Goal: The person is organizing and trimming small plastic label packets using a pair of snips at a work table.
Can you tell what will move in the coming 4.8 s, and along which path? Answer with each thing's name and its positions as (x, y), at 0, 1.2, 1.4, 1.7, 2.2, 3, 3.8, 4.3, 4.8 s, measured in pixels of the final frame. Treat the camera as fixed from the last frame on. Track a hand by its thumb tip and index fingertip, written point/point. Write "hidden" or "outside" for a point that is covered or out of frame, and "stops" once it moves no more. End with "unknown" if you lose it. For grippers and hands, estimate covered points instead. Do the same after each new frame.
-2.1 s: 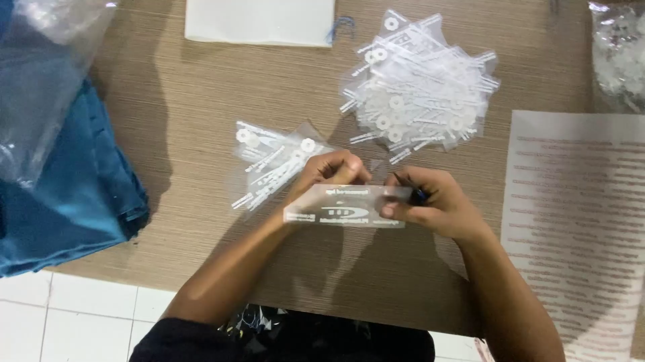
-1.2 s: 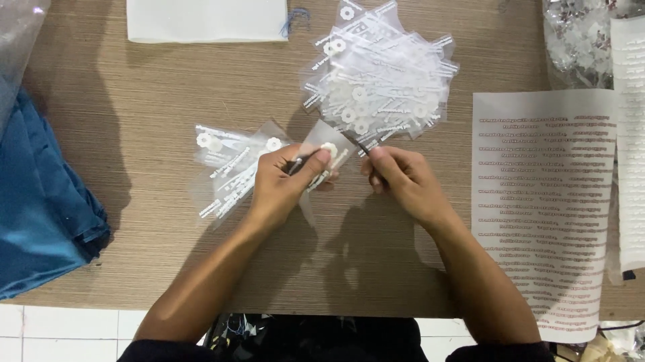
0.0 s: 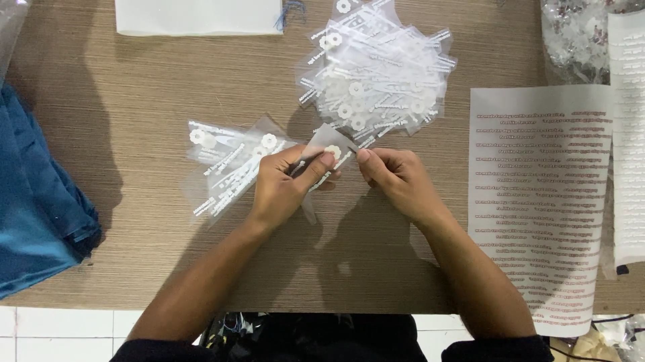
black thread snips: (356, 152) (354, 154) (354, 154) (354, 155) (353, 155) (353, 155) (369, 153) (396, 157) (440, 117)
clear printed plastic label: (319, 168) (325, 175) (326, 175) (327, 177) (328, 178) (332, 186) (320, 170) (322, 172) (367, 114)
left hand: (341, 155)/(343, 155) (351, 168)/(351, 166) (345, 167)/(348, 164) (350, 171)/(351, 166) (346, 171)/(349, 167) (348, 177)/(349, 172) (342, 159)/(344, 157) (341, 162)/(341, 160) (257, 119)/(293, 116)
right hand: (362, 150)/(365, 182) (359, 153)/(362, 183) (359, 154)/(364, 185) (358, 153)/(362, 184) (359, 154)/(363, 185) (357, 153)/(363, 184) (367, 149)/(371, 183) (360, 163)/(358, 143) (411, 106)/(407, 118)

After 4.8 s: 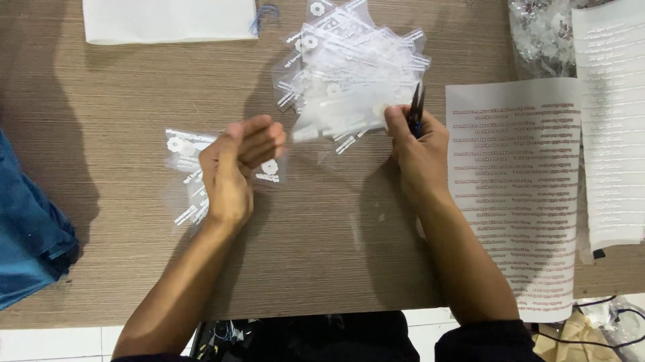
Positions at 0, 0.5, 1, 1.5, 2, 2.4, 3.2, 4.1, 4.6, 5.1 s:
black thread snips: (415, 115) (365, 161) (270, 139) (270, 130) (355, 115) (345, 185) (370, 161) (352, 178) (338, 174) (335, 173)
clear printed plastic label: (218, 179) (218, 179) (218, 179) (223, 165) (261, 118) (270, 157) (312, 180) (308, 197) (304, 210) (303, 210)
left hand: (233, 125)/(270, 120) (346, 256)/(324, 246) (341, 263)/(312, 251) (336, 263)/(324, 252) (336, 205)/(329, 179) (262, 152)/(281, 123) (292, 146)/(317, 151) (321, 167)/(324, 166) (322, 174)/(329, 180) (321, 176)/(329, 184)
right hand: (386, 105)/(384, 118) (340, 148)/(344, 151) (251, 152)/(247, 124) (247, 146)/(252, 124) (319, 121)/(325, 121) (311, 179)/(320, 180) (340, 162)/(341, 163) (353, 153)/(335, 186) (341, 168)/(344, 199) (341, 168)/(343, 198)

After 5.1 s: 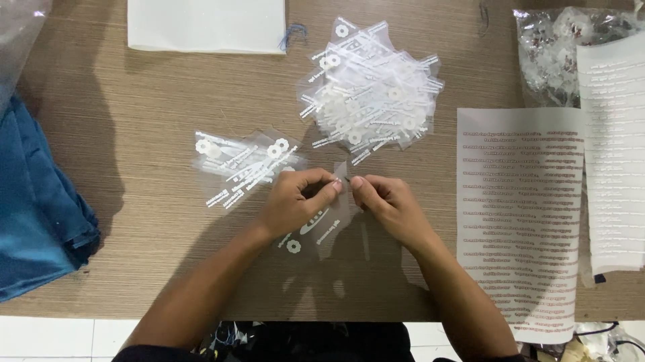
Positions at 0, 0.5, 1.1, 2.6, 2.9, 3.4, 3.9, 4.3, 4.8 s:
black thread snips: (350, 182) (348, 183) (347, 182) (344, 183) (363, 192) (420, 158) (431, 169) (421, 161) (455, 155)
clear printed plastic label: (317, 215) (318, 216) (317, 216) (316, 220) (323, 213) (364, 166) (364, 161) (351, 156) hidden
left hand: (337, 184)/(344, 192) (339, 187)/(345, 192) (339, 187)/(345, 191) (340, 189)/(345, 195) (337, 171)/(343, 175) (339, 181)/(337, 171) (318, 167)/(322, 165) (303, 149)/(301, 133) (340, 195)/(349, 182)
right hand: (356, 178)/(356, 206) (355, 179)/(356, 208) (352, 179)/(357, 207) (346, 175)/(353, 206) (338, 196)/(347, 198) (391, 151)/(394, 156) (397, 169)/(407, 170) (395, 157)/(400, 150) (435, 136)/(435, 123)

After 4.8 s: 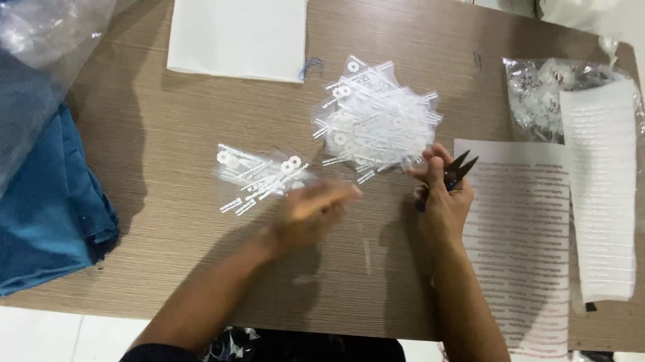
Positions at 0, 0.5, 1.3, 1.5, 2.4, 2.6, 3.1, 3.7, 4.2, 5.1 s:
black thread snips: (451, 176) (345, 185) (296, 164) (319, 155) (375, 194) (374, 190) (356, 192) (351, 191) (349, 191) (394, 179)
clear printed plastic label: (262, 183) (262, 183) (253, 169) (270, 150) (319, 209) (316, 215) (314, 225) (314, 226) (313, 227) (343, 195)
left hand: (348, 204)/(357, 193) (355, 263)/(344, 252) (348, 269)/(341, 258) (354, 239)/(352, 234) (330, 186)/(332, 201) (333, 181)/(334, 196) (332, 188)/(339, 210) (332, 190)/(334, 214) (333, 191)/(337, 213) (319, 178)/(337, 211)
right hand: (434, 158)/(434, 148) (319, 189)/(315, 171) (273, 175)/(272, 149) (295, 163)/(298, 139) (346, 186)/(352, 192) (348, 191)/(353, 192) (359, 181)/(358, 207) (351, 184)/(355, 212) (351, 186)/(355, 213) (369, 175)/(367, 184)

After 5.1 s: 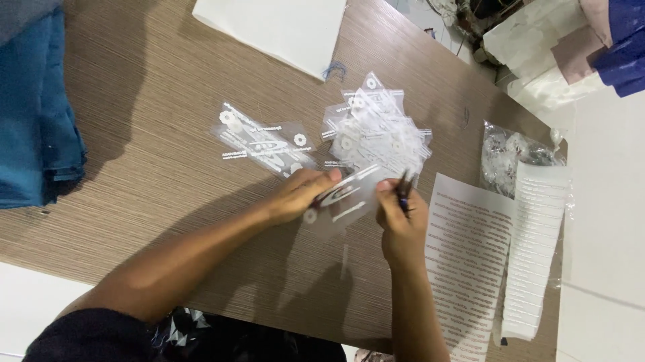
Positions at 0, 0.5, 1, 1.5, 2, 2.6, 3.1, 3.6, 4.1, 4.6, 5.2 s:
black thread snips: (403, 193) (421, 193) (373, 211) (402, 181) (416, 174) (439, 181) (410, 230) (425, 236) (420, 207) (425, 184) (432, 176)
clear printed plastic label: (349, 196) (368, 176) (350, 160) (358, 194) (357, 198) (358, 190) (351, 171) (363, 154) (352, 134) (361, 161) (363, 166)
small white label scrap: hidden hidden hidden hidden hidden hidden (375, 232) (344, 227) stops
left hand: (335, 174)/(338, 210) (304, 143)/(343, 167) (331, 154)/(341, 150) (343, 180)/(351, 175) (347, 179)/(350, 188) (345, 176)/(353, 172) (338, 159)/(343, 157) (338, 170)/(352, 150) (325, 158)/(344, 149) (326, 177)/(339, 189) (318, 156)/(333, 152)
right hand: (381, 183)/(375, 192) (407, 180)/(398, 188) (355, 203)/(353, 207) (368, 169)/(375, 164) (397, 155)/(385, 169) (424, 172)/(411, 179) (388, 222)/(392, 243) (413, 223)/(394, 238) (393, 187)/(382, 180) (403, 166)/(391, 153) (398, 164)/(399, 162)

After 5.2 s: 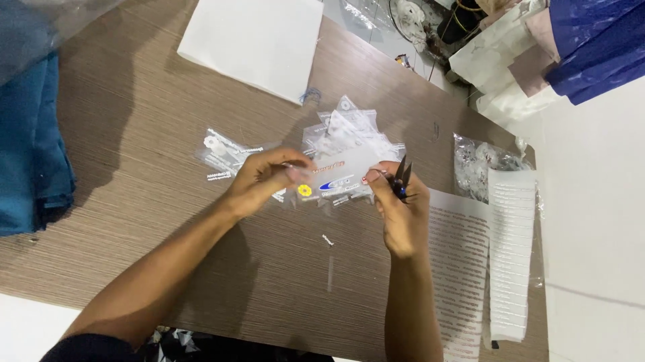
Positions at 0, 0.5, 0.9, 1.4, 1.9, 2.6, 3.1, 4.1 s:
black thread snips: (400, 181) (383, 187) (380, 185) (398, 215) (449, 231) (453, 188) (420, 187) (328, 229)
clear printed plastic label: (338, 177) (323, 168) (323, 170) (348, 202) (402, 210) (401, 164) (365, 174) (344, 185)
clear printed plastic label: hidden hidden hidden (283, 162) (283, 162) (269, 181) (271, 179) (320, 127)
left hand: (296, 170)/(310, 166) (292, 154)/(274, 112) (296, 157)/(285, 121) (261, 126)/(267, 115) (245, 118)/(224, 81) (234, 226)/(242, 199) (224, 198)/(226, 176) (285, 141)/(295, 141)
right hand: (369, 172)/(370, 171) (356, 180)/(358, 182) (355, 177)/(356, 181) (381, 206)/(380, 206) (433, 226)/(431, 226) (434, 181)/(431, 182) (402, 181)/(393, 178) (320, 237)/(324, 205)

